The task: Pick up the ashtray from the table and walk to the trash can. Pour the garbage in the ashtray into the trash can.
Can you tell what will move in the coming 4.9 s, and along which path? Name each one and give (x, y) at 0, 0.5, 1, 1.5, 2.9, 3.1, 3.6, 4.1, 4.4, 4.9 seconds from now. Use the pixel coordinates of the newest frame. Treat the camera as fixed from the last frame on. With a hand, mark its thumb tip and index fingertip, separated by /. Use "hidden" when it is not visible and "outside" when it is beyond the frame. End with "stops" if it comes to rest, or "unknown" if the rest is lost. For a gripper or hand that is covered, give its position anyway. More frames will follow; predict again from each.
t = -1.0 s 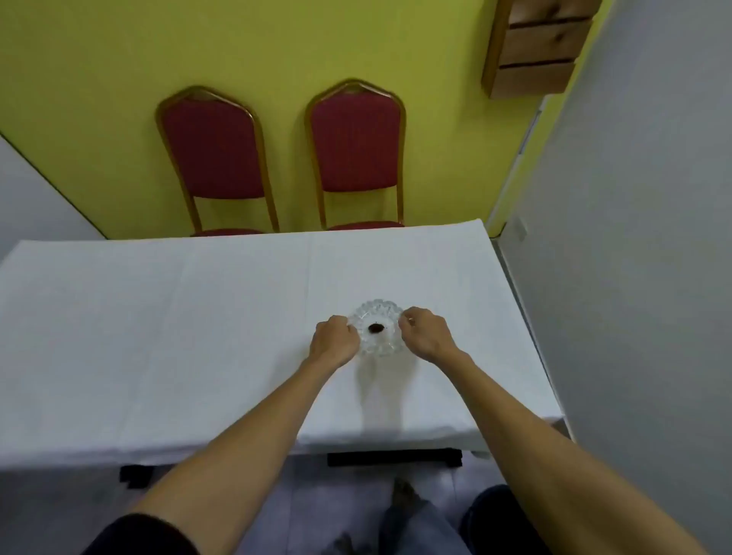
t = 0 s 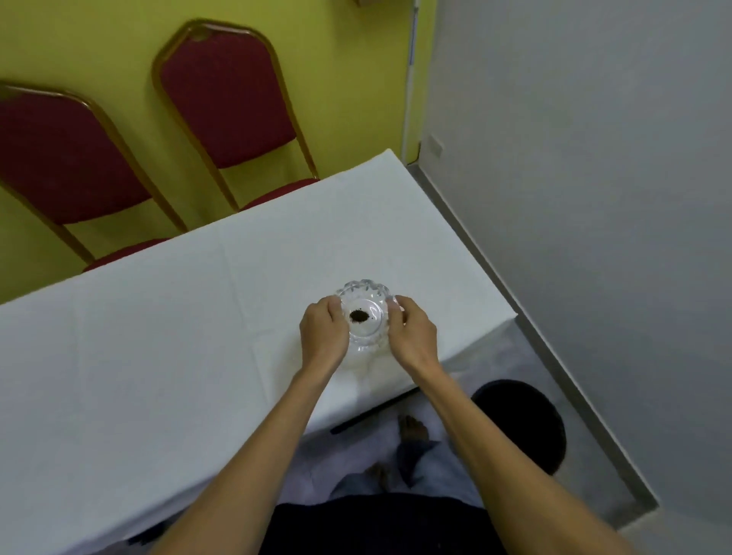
clear glass ashtray: (364, 315) (498, 426) (553, 476) (513, 442) (502, 423) (506, 420) (494, 418) (502, 416) stops
left hand: (327, 302)/(338, 322) (478, 379)/(476, 401) (547, 440)/(543, 453) (511, 418)/(509, 425) (491, 399)/(494, 386) (491, 400)/(494, 386) (491, 400)/(495, 387) (492, 400)/(495, 387) (494, 400)/(497, 387) (503, 400)/(507, 396)
right hand: (395, 301)/(385, 307) (547, 436)/(527, 422) (598, 495)/(585, 478) (539, 450)/(531, 444) (514, 426)/(510, 434) (524, 428)/(514, 432) (508, 420)/(498, 423) (517, 423)/(506, 423) (515, 421)/(504, 421) (500, 416)/(503, 416)

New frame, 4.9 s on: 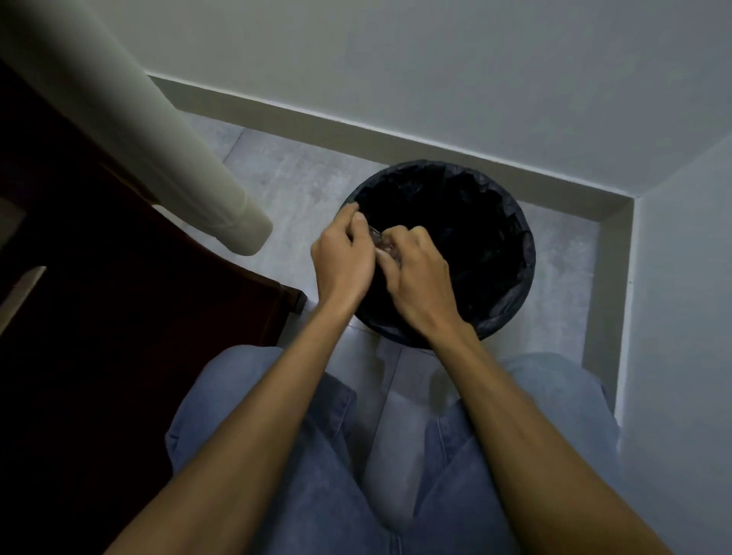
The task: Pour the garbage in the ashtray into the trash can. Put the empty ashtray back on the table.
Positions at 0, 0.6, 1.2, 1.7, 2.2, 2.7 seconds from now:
clear glass ashtray: (382, 244) (485, 26) hidden hidden hidden hidden
left hand: (356, 218)/(363, 209) (375, 28)/(403, 19) unknown
right hand: (375, 250)/(384, 248) outside unknown

